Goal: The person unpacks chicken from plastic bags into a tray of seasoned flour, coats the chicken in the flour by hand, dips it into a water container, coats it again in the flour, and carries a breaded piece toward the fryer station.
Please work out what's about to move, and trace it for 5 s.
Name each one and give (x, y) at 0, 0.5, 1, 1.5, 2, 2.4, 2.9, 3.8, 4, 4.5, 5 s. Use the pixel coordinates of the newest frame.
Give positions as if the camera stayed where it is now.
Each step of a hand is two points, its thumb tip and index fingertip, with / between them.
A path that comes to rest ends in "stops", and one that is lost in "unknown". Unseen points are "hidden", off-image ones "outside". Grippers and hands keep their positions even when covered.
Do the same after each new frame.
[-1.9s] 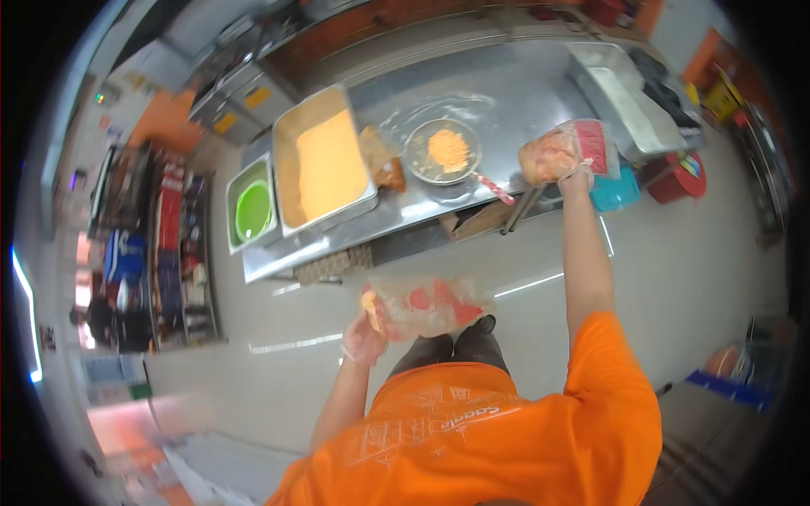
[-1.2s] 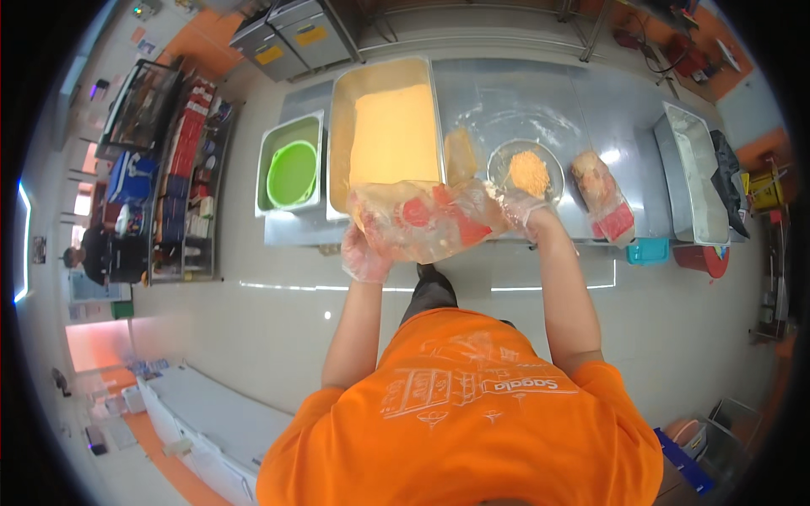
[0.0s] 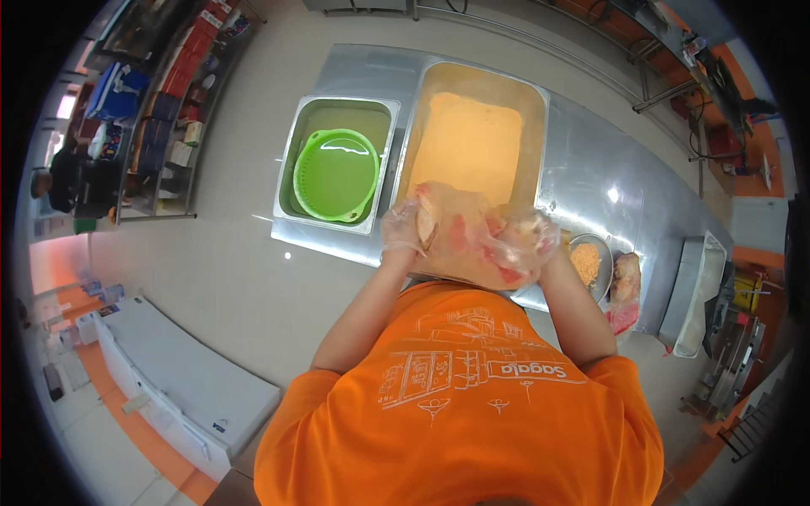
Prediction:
clear plastic bag with red print: (468, 237) (468, 244) (455, 245) (453, 236) (446, 239) (448, 237) (453, 220) (462, 231) (466, 237) (410, 137) (573, 153)
large raw chicken piece: (425, 220) (422, 226) (431, 236) (433, 226) (430, 227) (434, 225) (442, 214) (473, 226) (499, 228) (539, 203) (431, 227)
left hand: (415, 202)/(416, 201) (412, 198)/(418, 202) (419, 210)/(425, 214) (419, 204)/(422, 212) (417, 207)/(423, 208) (419, 205)/(424, 204) (424, 232)/(424, 212) (448, 239)/(464, 194) (439, 233)/(450, 211) (388, 172)/(391, 153) (561, 176)/(559, 161)
right hand: (503, 222)/(485, 221) (487, 253)/(474, 237) (463, 259)/(450, 241) (456, 250)/(444, 235) (450, 260)/(439, 236) (454, 266)/(436, 230) (444, 218)/(444, 206) (461, 231)/(470, 215) (487, 241)/(490, 225) (544, 205)/(543, 199) (492, 242)/(494, 236)

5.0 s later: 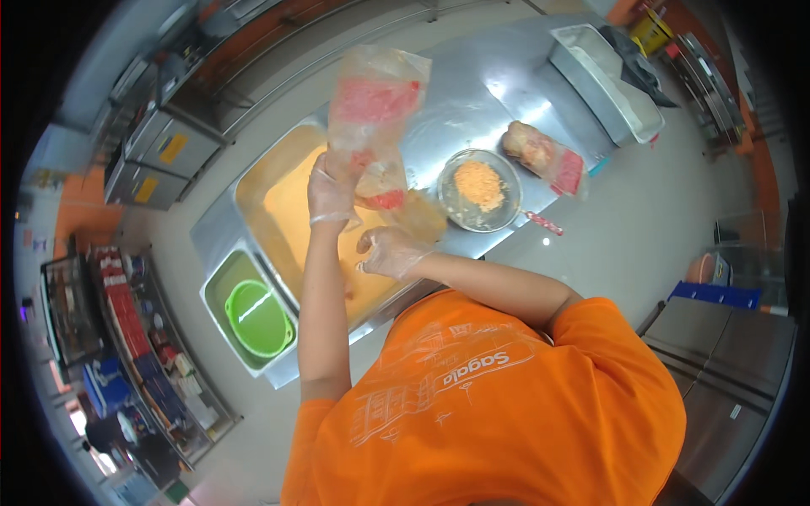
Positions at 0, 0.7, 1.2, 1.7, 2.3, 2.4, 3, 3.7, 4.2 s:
clear plastic bag with red print: (373, 124) (411, 135) stops
red-topped bag full of chicken: (545, 158) (524, 173) (530, 146) (536, 126) (526, 124) (526, 126) (557, 119) (556, 145) (545, 126)
yellow-handled knife: hidden hidden hidden hidden (660, 54) (660, 54) (627, 36) (605, 14) (642, 93)
left hand: (358, 163)/(348, 155) (427, 145)/(403, 130) (551, 182)/(537, 156) (539, 126)/(531, 122) (540, 120)/(527, 125) (542, 122)/(530, 127) (566, 117)/(554, 124) (568, 152)/(559, 165) (554, 124)/(541, 126)
right hand: (367, 262)/(368, 254) (568, 190)/(575, 193) (553, 137)/(551, 144) (573, 115)/(568, 125) (645, 150)/(645, 161) (649, 144)/(649, 155) (625, 42)/(627, 42) (605, 21)/(603, 23) (653, 100)/(644, 92)

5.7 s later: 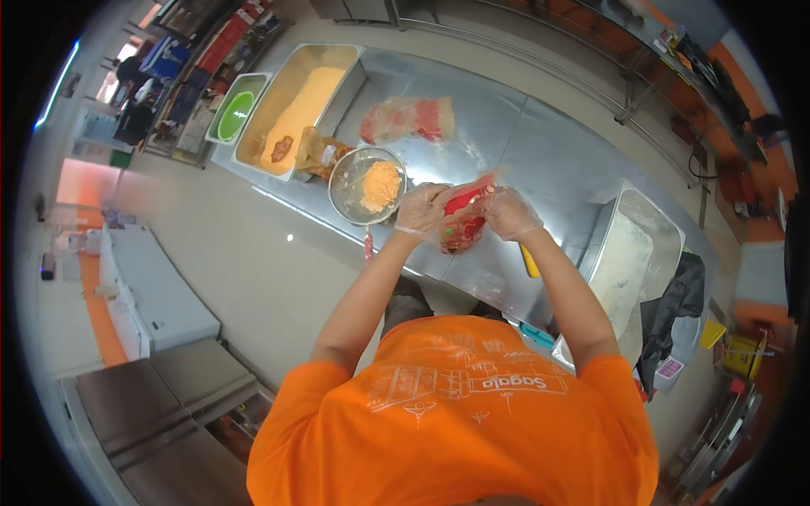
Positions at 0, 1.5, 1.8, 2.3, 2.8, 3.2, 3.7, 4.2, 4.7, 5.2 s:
red-topped bag full of chicken: (464, 215) (453, 191) (451, 191) (455, 187) (418, 145) stops
raw chicken drumstick: hidden (372, 148) (267, 146) stops
left hand: (448, 192)/(447, 191) (442, 165)/(446, 165) (443, 163)/(447, 167) (458, 154)/(457, 153) (311, 156)/(301, 142) (311, 150)/(325, 143) (317, 146)/(326, 136) (313, 160)/(323, 142) (309, 172)/(319, 162) (306, 177)/(313, 168)
right hand: (487, 210)/(485, 211) (325, 130)/(340, 123) (317, 143)/(326, 137) (483, 186)/(512, 178) (322, 153)/(330, 153) (324, 146)/(333, 146) (326, 152)/(336, 152) (348, 171)/(358, 168) (341, 184)/(348, 178) (332, 172)/(340, 164)

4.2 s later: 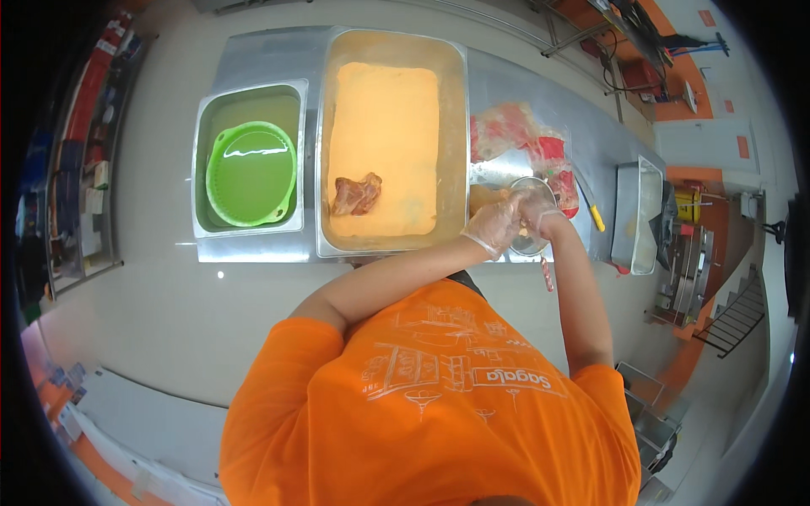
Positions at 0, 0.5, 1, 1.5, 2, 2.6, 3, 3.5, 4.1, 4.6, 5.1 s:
orange-stained bag of marinated chicken: (489, 200) (493, 207) (493, 199) (474, 197) (496, 191) (495, 181) (498, 178) (489, 182) (492, 175) (480, 187) (479, 191)
raw chicken wing: hidden hidden hidden hidden hidden (512, 140) (519, 140) (458, 143) (375, 130) stops
left hand: (519, 215)/(523, 191) (521, 230)/(532, 218) (522, 237)/(531, 226) (488, 251)/(486, 231) (473, 220)/(460, 190) (472, 210)/(459, 186) (474, 210)/(462, 186) (471, 211)/(461, 186) (473, 211)/(463, 186) (478, 207)/(452, 190) (466, 207)/(445, 194)
right hand: (510, 207)/(507, 198) (501, 221)/(495, 209) (477, 208)/(472, 195) (471, 208)/(467, 204) (484, 198)/(475, 191) (516, 156)/(505, 147) (522, 145)/(511, 136) (471, 145)/(458, 140) (512, 152)/(508, 147) (480, 181)/(470, 172) (482, 206)/(482, 196)

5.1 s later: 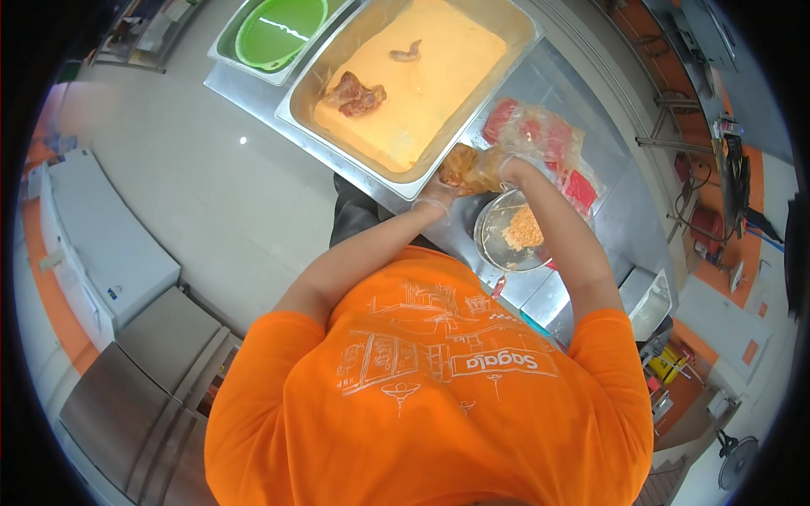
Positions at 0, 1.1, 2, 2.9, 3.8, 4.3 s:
orange-stained bag of marinated chicken: (475, 170) (490, 162) (499, 160) stops
raw chicken drumstick: (344, 90) (344, 90) (344, 90) (376, 93) (386, 93) (390, 79)
small raw chicken piece: hidden (516, 159) (457, 115) (424, 94) stops
left hand: (456, 184)/(445, 160) (466, 177)/(456, 158) (388, 228)/(379, 211) (372, 103)/(369, 92) (374, 100)/(380, 90) (387, 82)/(396, 81)
right hand: (467, 184)/(475, 177) (491, 166)/(487, 151) (450, 119)/(447, 111) (375, 89)/(371, 106) (384, 99)/(395, 89) (385, 96)/(390, 103)

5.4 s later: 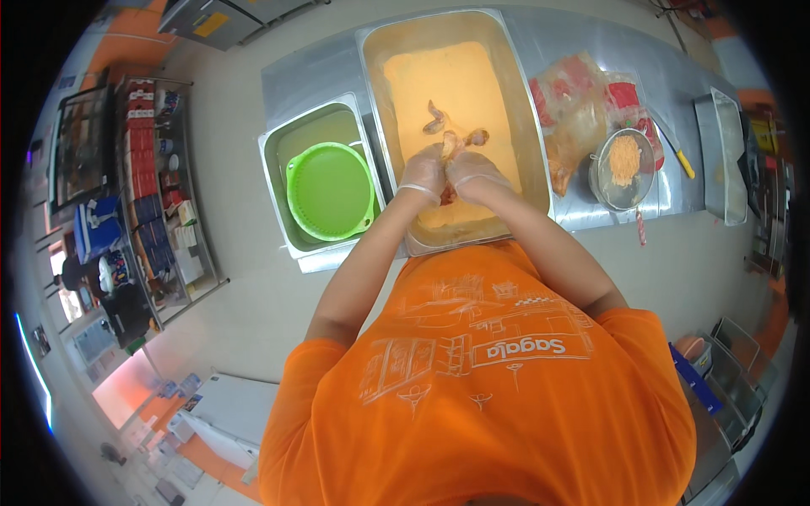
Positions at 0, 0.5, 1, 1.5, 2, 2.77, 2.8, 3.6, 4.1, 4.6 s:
large raw chicken piece: (448, 194) (447, 185) (454, 177) (456, 161) (456, 168) (467, 179) (466, 179) (471, 183) (473, 188) (480, 190)
left hand: (444, 162)/(444, 153) (427, 156)/(419, 145) (457, 181)/(442, 176) (455, 171)/(454, 165) (452, 178)/(453, 175) (466, 191)/(468, 183) stops
right hand: (454, 166)/(458, 177) (444, 194)/(458, 194) (452, 177)/(461, 170) (458, 174)/(458, 172) (462, 186)/(468, 187) (474, 203)/(480, 202) (473, 203)/(480, 202) (487, 218)/(482, 210) (474, 215)/(481, 211) (484, 210)/(488, 216)

